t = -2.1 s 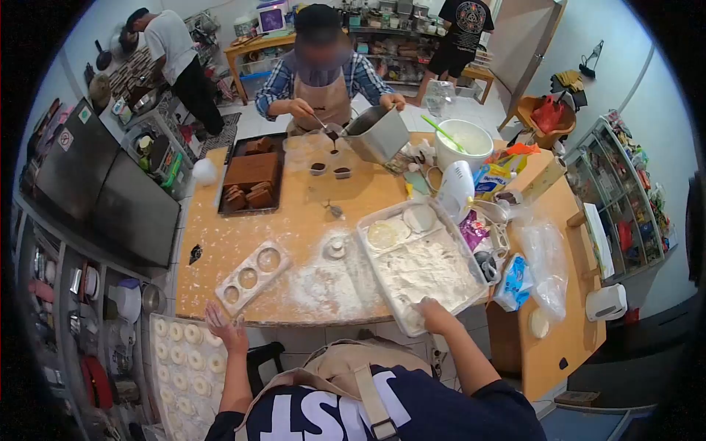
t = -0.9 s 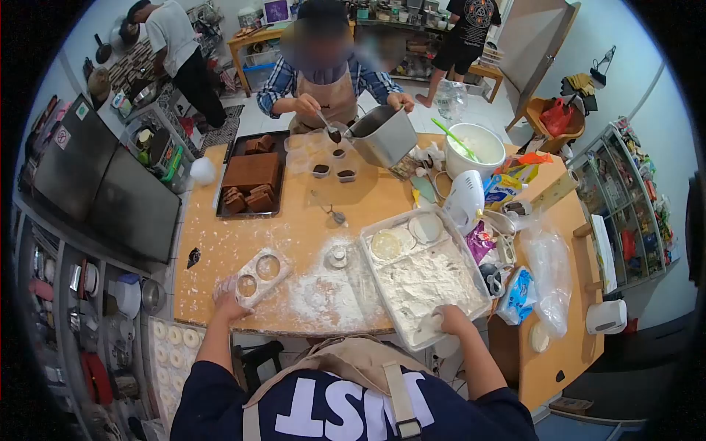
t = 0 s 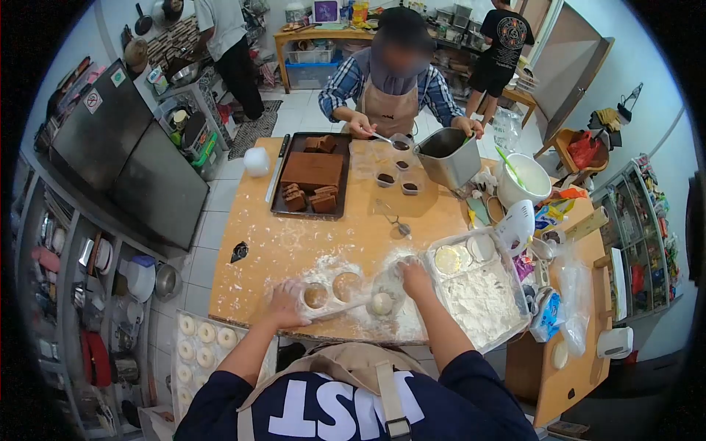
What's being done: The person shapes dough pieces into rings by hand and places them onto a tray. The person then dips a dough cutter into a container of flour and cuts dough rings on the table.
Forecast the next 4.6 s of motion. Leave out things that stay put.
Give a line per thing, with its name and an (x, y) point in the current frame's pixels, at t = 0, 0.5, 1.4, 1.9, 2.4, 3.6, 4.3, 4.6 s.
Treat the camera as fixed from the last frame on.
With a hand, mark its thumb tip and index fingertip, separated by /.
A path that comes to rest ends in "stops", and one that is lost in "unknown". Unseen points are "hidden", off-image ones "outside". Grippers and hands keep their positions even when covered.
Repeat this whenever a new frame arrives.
white three-hole dough mold: (323, 293) (388, 303) (381, 306) stops
small round white dough cutter: (404, 266) (444, 288) (378, 302) stops
left hand: (309, 323)/(305, 285) (362, 324)/(371, 287) (357, 321)/(364, 287) stops
right hand: (409, 276)/(401, 265) (436, 290)/(440, 279) (384, 306)/(380, 304) (386, 305)/(380, 301) (391, 307)/(384, 301) (396, 306)/(390, 301) (390, 299)/(384, 294) (391, 305)/(385, 302)

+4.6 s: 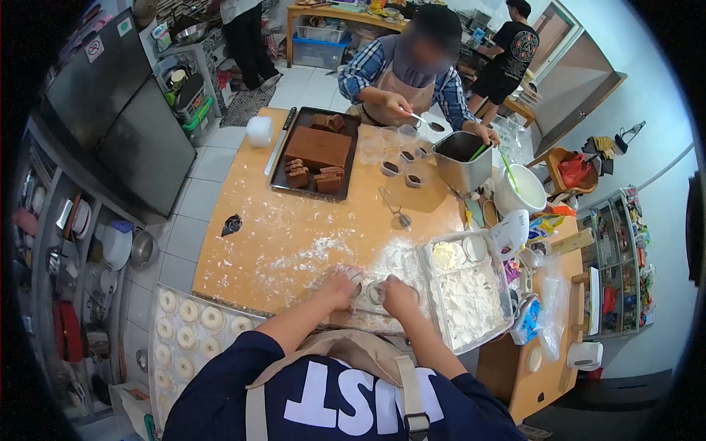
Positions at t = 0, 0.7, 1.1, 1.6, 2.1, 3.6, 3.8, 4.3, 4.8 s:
white three-hole dough mold: (381, 294) (380, 292) (379, 293) (380, 293) (356, 267) (307, 268) stops
piece of doughnut dough: (374, 293) (374, 293) (374, 293) (374, 293) (374, 293) (432, 277) (437, 279) (444, 281) (443, 286)
small round white dough cutter: (378, 291) (402, 260) stops
left hand: (351, 306)/(360, 273) (353, 312)/(364, 273) (353, 311)/(363, 274) (354, 312)/(362, 274) (337, 300)/(324, 263) (435, 287)/(427, 265) (447, 283)/(438, 267) (443, 279)/(438, 265) (436, 272)/(440, 265)
right hand: (390, 296)/(384, 291) (406, 268)/(401, 256) (392, 302)/(389, 291) (387, 299)/(385, 290) (427, 282)/(425, 275) (436, 283)/(449, 272) (437, 280)/(451, 261) (442, 278)/(466, 250) (443, 284)/(459, 257)

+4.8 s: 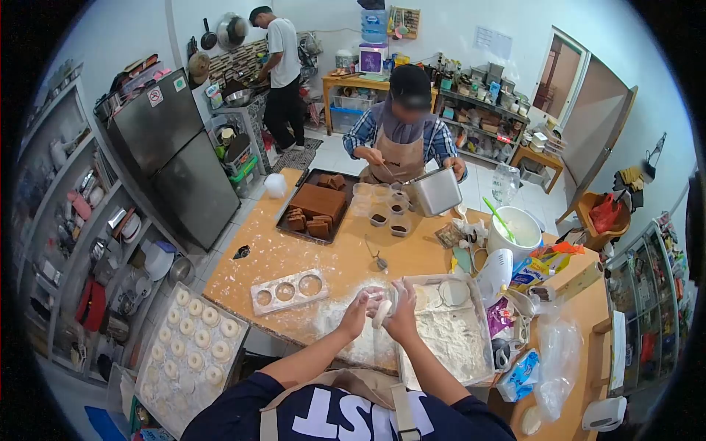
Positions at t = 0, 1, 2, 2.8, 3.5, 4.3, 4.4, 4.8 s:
piece of doughnut dough: (382, 312) (377, 315) (380, 309) (378, 310) (247, 330) (203, 383) (197, 382) (193, 384)
left hand: (362, 291)/(380, 292) (356, 285)/(375, 297) (364, 277)/(381, 292) (363, 277)/(380, 294) (209, 318)/(228, 319) (177, 378)/(184, 382) (176, 379)/(180, 381) (188, 393)/(176, 380)
right hand: (382, 310)/(396, 283) (381, 290)/(375, 292) (388, 283)/(384, 282) (383, 283)/(379, 282) (228, 308)/(228, 310) (186, 374)/(191, 370) (180, 374)/(186, 370) (192, 382)/(184, 378)

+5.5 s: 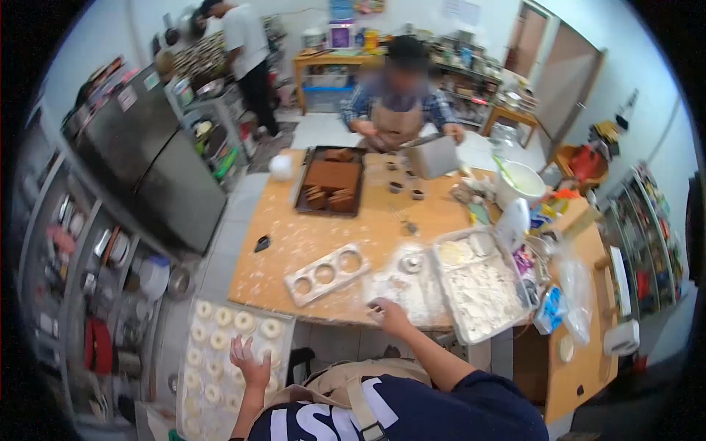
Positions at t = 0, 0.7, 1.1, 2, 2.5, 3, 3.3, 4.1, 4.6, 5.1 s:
small round white dough cutter: (411, 262) (411, 262) (411, 262) (411, 262) (456, 260) (486, 266) (492, 264) (510, 279) stops
left hand: (268, 356)/(250, 340) (394, 302)/(391, 274) (375, 311)/(368, 288) (343, 302)/(323, 276) (317, 291)/(302, 268) (332, 292)/(323, 264) (332, 305)/(320, 279) unknown
right hand: (370, 313)/(369, 305) (467, 290)/(482, 281) (479, 305)/(471, 296) (434, 266)/(428, 262) (453, 265)/(460, 260) (482, 267)/(486, 260) (487, 268)/(494, 264) (480, 249)/(486, 237) (454, 259)/(464, 239) (448, 265)/(452, 247)

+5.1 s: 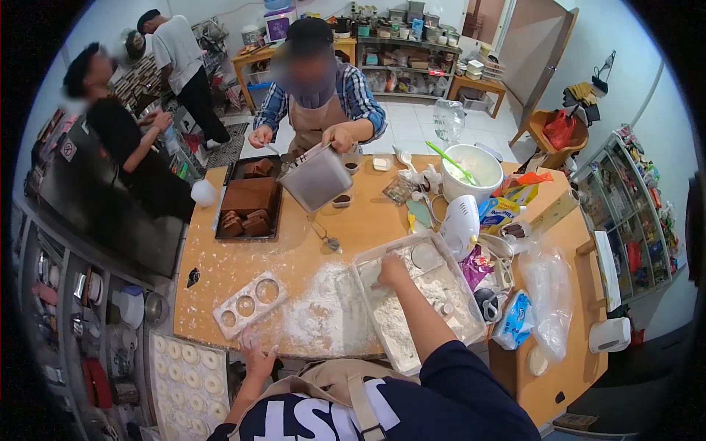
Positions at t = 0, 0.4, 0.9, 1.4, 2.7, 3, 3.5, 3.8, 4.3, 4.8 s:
yellowish round plastic lid: (375, 272) (378, 272) (415, 254) (414, 255) (408, 257) (409, 259) (406, 259) (405, 252) (407, 257) (398, 262)
translucent white round plastic lid: (426, 256) (426, 256) (426, 256) (415, 258) (409, 260) (410, 262) (407, 263) (407, 254) (408, 258) (398, 262)
left hand: (275, 350)/(259, 330) (273, 350)/(257, 332) (267, 357)/(250, 340) (267, 361)/(249, 344) (268, 358)/(249, 343) (267, 361)/(247, 348) (260, 374)/(240, 359) (262, 374)/(242, 359) (267, 366)/(248, 350) (268, 369)/(249, 353)
right hand: (378, 283)/(383, 260) (379, 284)/(390, 264) (412, 262)/(434, 246) (406, 266)/(434, 242) (402, 273)/(422, 245) (407, 272)/(427, 246) (406, 269)/(425, 240) (411, 262)/(416, 245) (414, 259)/(416, 247) (403, 266)/(401, 254)

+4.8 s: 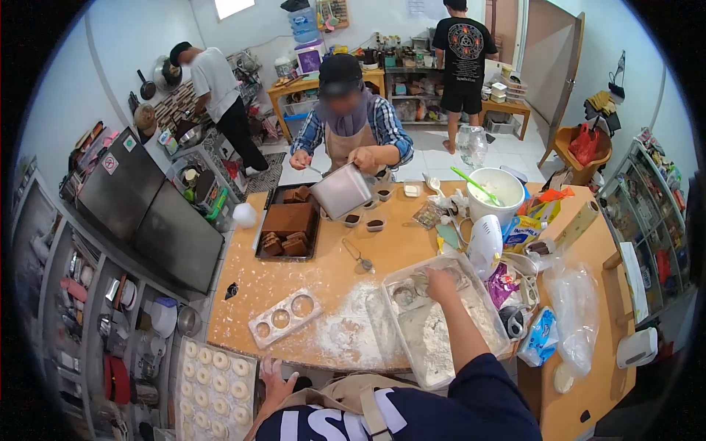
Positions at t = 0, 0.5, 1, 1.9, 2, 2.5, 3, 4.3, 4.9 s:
yellowish round plastic lid: (426, 280) (413, 289) (432, 266) (448, 268) (449, 273) (449, 280) (321, 312) (278, 309) (259, 323)
translucent white round plastic lid: (426, 280) (413, 290) (432, 267) (448, 268) (449, 273) (449, 280) (322, 308) (279, 310) (259, 323)
left hand: (296, 377)/(280, 360) (297, 375)/(281, 359) (304, 360)/(287, 341) (302, 371)/(287, 355) (304, 370)/(289, 353) (301, 369)/(285, 353) (316, 315)/(316, 304) (273, 311)/(265, 301) (254, 310)/(239, 295)
right hand: (431, 284)/(429, 273) (417, 295)/(418, 284) (428, 275)/(436, 263) (455, 277)/(456, 259) (457, 278)/(457, 258) (452, 285)/(457, 271) (317, 321)/(328, 296) (337, 327)/(347, 309) (470, 333)/(474, 322)

